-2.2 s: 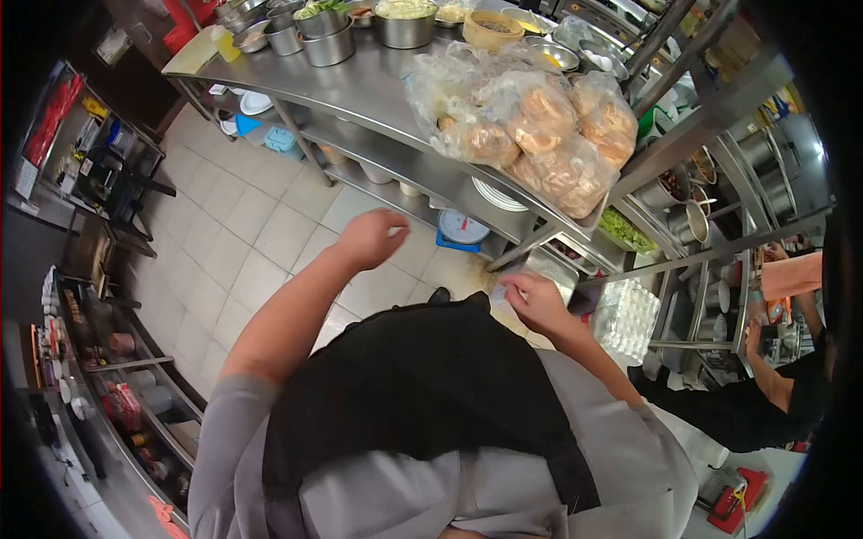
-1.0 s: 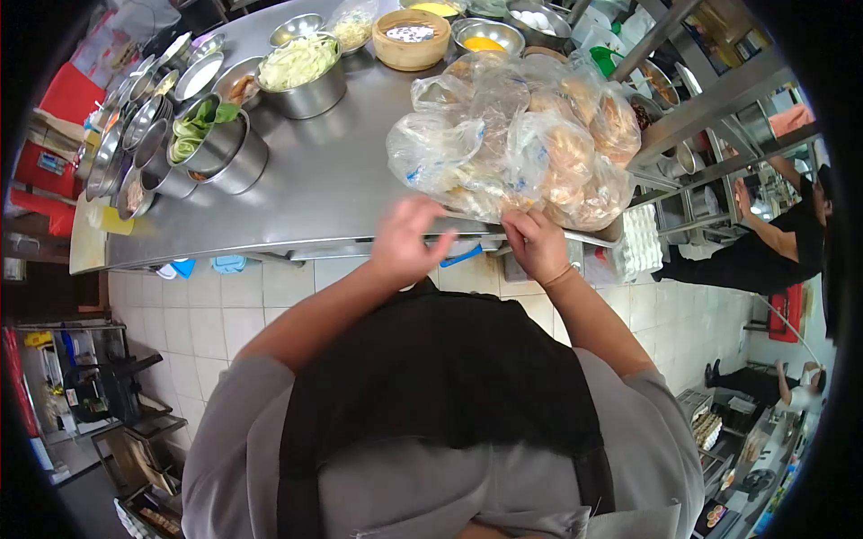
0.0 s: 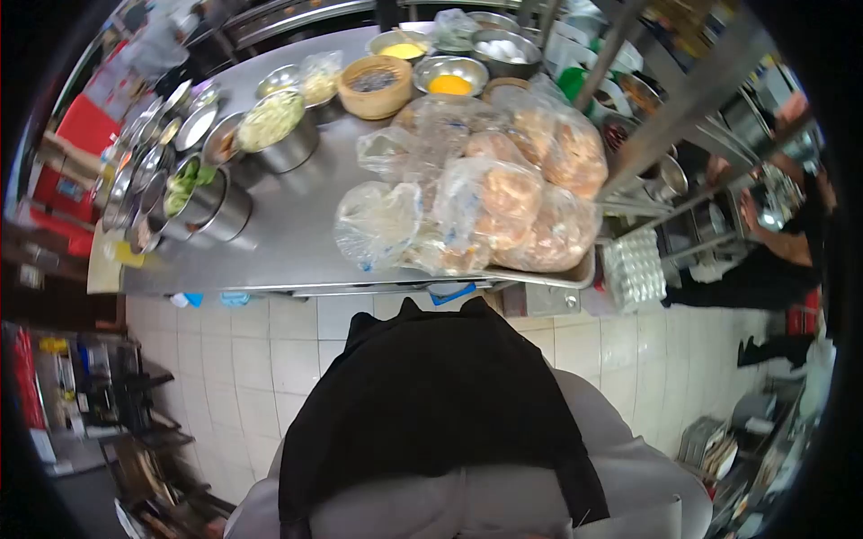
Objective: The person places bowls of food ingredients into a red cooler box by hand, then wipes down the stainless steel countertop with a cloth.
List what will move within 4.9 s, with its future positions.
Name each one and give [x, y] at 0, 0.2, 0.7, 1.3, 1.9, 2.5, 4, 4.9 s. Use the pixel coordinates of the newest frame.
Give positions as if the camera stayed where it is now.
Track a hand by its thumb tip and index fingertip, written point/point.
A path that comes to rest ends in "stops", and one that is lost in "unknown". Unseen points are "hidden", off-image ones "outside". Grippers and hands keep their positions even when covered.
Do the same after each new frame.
stacked steel pots with bok choy: [206, 198] [206, 198] [206, 198] [206, 198] [206, 198] [206, 198] [195, 243] [138, 412]
steel pot of shredded cabbage: [278, 131] [278, 131] [278, 131] [278, 131] [278, 131] [278, 131] [279, 128] [129, 309]
left hand: [318, 422]/[313, 428] [339, 425]/[337, 432] [355, 433]/[356, 440] [378, 466]/[381, 472] [372, 475]/[377, 480] [292, 470]/[293, 469] [176, 271]/[182, 268] [148, 428]/[149, 424]
right hand: [552, 398]/[552, 399] [567, 363]/[567, 364] [576, 305]/[577, 306] [577, 264]/[578, 264] [540, 271]/[541, 271] [262, 259]/[264, 256] [306, 122]/[314, 126] [130, 294]/[133, 297]

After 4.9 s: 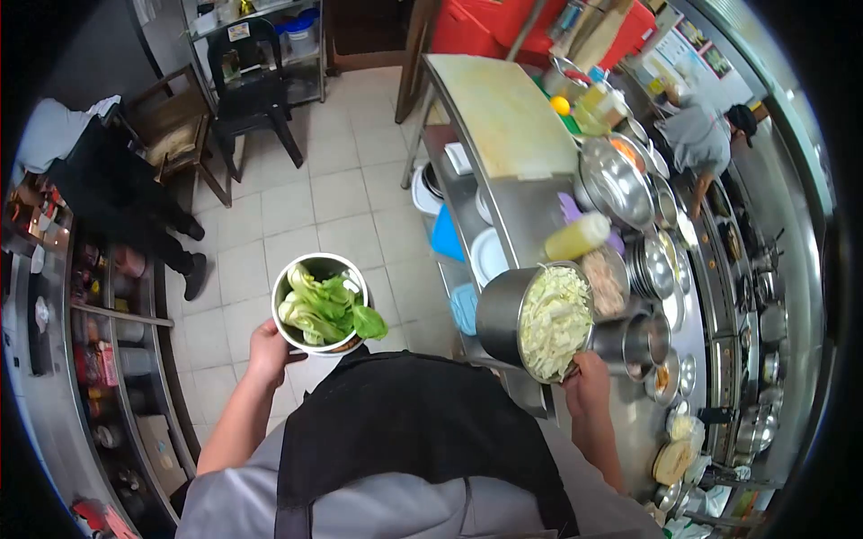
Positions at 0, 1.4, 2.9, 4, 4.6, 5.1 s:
stacked steel pots with bok choy: [321, 306] [353, 25] [499, 36] stops
steel pot of shredded cabbage: [539, 321] [507, 82] [439, 22] [478, 18] stops
left hand: [293, 324]/[301, 321] [331, 32]/[335, 34] [441, 11]/[440, 11] [420, 5]/[417, 7] outside outside
right hand: [578, 354]/[571, 356] [529, 105]/[525, 109] [438, 32]/[432, 32] [486, 26]/[484, 29] [484, 23]/[478, 34] [485, 1]/[481, 1]

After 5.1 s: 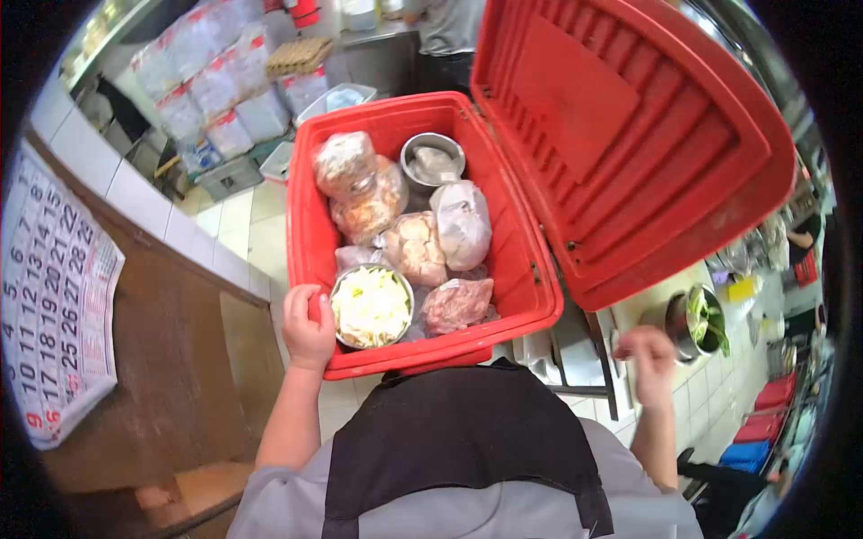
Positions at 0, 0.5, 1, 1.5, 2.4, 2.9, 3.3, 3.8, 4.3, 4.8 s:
stacked steel pots with bok choy: [690, 323] [690, 323] [686, 345] [655, 356] [473, 262] [482, 282] [479, 265] stops
left hand: [319, 300]/[315, 291] [321, 293]/[312, 281] [317, 291]/[309, 282] [316, 287]/[307, 278] [444, 277]/[437, 277] [457, 313]/[447, 314] [445, 297]/[440, 296] [330, 278]/[326, 270] [264, 357]/[264, 362] [319, 492]/[322, 496]
right hand: [633, 337]/[624, 345] [696, 365]/[687, 370] [694, 369]/[689, 364] [694, 344]/[689, 320] [602, 309]/[585, 308] [630, 354]/[618, 354] [627, 350]/[618, 349] [616, 355]/[608, 352] [599, 360]/[593, 364] [531, 357]/[519, 371]

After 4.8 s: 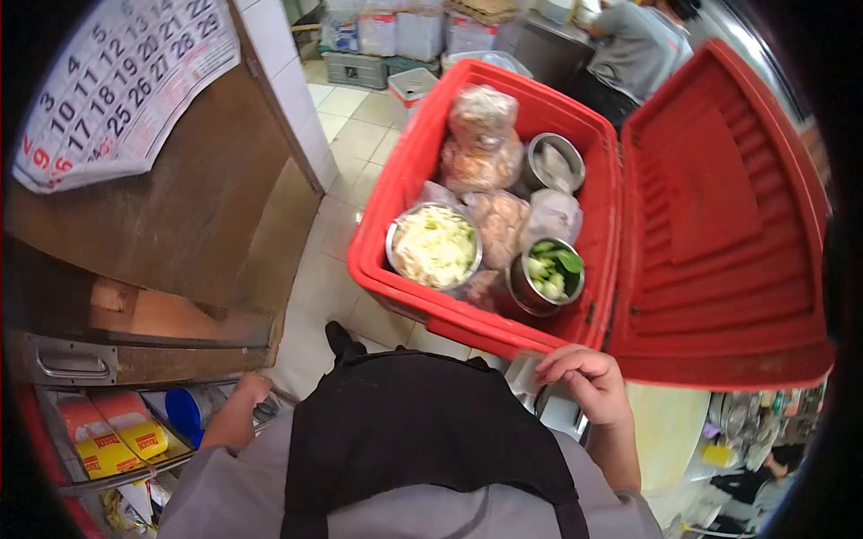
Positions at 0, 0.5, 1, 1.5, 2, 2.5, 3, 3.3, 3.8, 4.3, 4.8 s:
left hand: [265, 383]/[265, 388] [233, 360]/[233, 369] [218, 269]/[224, 280] [274, 160]/[274, 169] [337, 93]/[334, 100] [356, 73]/[351, 79] [356, 91]/[352, 99] [360, 90]/[356, 98] [378, 79]/[374, 84] [402, 57]/[399, 63] [466, 65]/[462, 70]
right hand: [567, 375]/[552, 381] [363, 167]/[369, 160] [384, 118]/[390, 116] [388, 98]/[387, 92] [411, 14]/[406, 13] [458, 28]/[456, 29] [491, 67]/[488, 69] [479, 81]/[473, 81] [495, 82]/[494, 84] [501, 70]/[499, 73] [562, 135]/[558, 139]

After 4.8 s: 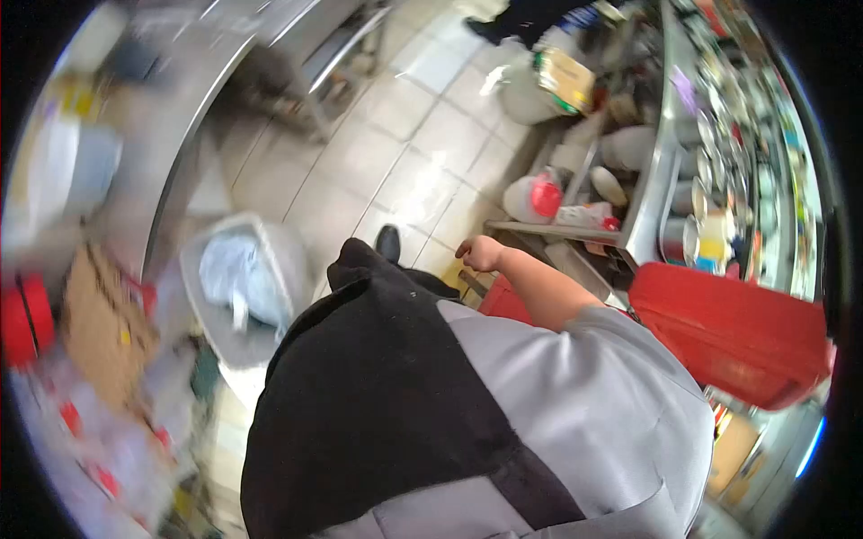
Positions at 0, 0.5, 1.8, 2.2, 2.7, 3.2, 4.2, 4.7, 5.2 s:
shallow steel bowl of white radish slices: hidden hidden [727, 102] [718, 105] [737, 97] [724, 99] [695, 88] [693, 94] [691, 96]
left hand: [285, 378]/[288, 376] [312, 197]/[313, 200] [691, 77]/[685, 76] [709, 92]/[703, 89] [732, 84]/[729, 85] [716, 86]/[713, 83] [701, 90]/[696, 88] [694, 83]/[696, 81] [694, 81]/[694, 79]
right hand: [472, 261]/[464, 260] [545, 185]/[539, 181] [706, 118]/[702, 113] [716, 146]/[715, 142] [738, 125]/[735, 121] [735, 118]/[726, 118] [694, 95]/[685, 95] stops

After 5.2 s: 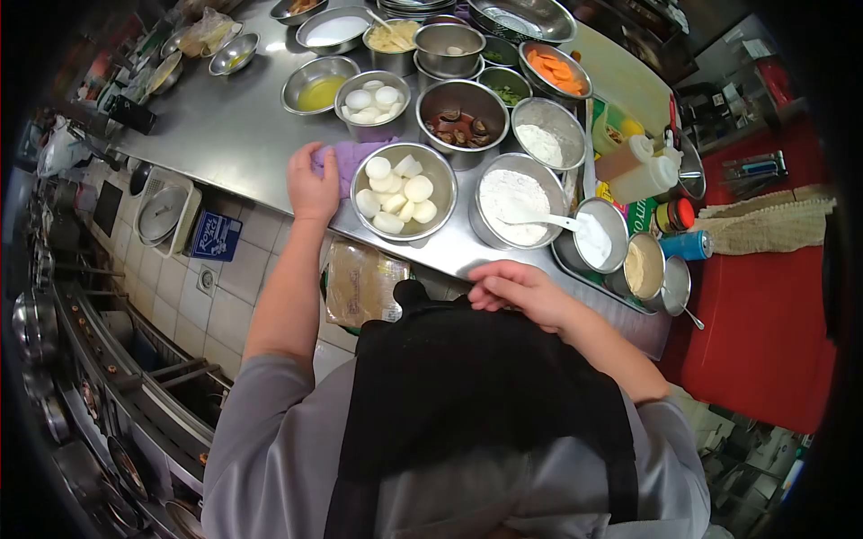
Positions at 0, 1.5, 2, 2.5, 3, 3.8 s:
shallow steel bowl of white radish slices: [403, 191] [403, 191] [403, 191] [403, 191] [405, 193] [459, 312]
deep steel pot of white radish slices: [372, 105] [372, 105] [374, 102] [333, 94] [271, 191] [348, 240]
left hand: [329, 152]/[317, 146] [319, 128]/[315, 136] [344, 105]/[337, 114] [286, 103]/[281, 122] [224, 196]/[219, 220] [272, 209]/[254, 247]
right hand: [488, 279]/[472, 278] [601, 335]/[594, 333] [592, 341]/[585, 340] [566, 321]/[556, 319] [438, 229]/[428, 250] [505, 317]/[492, 340]

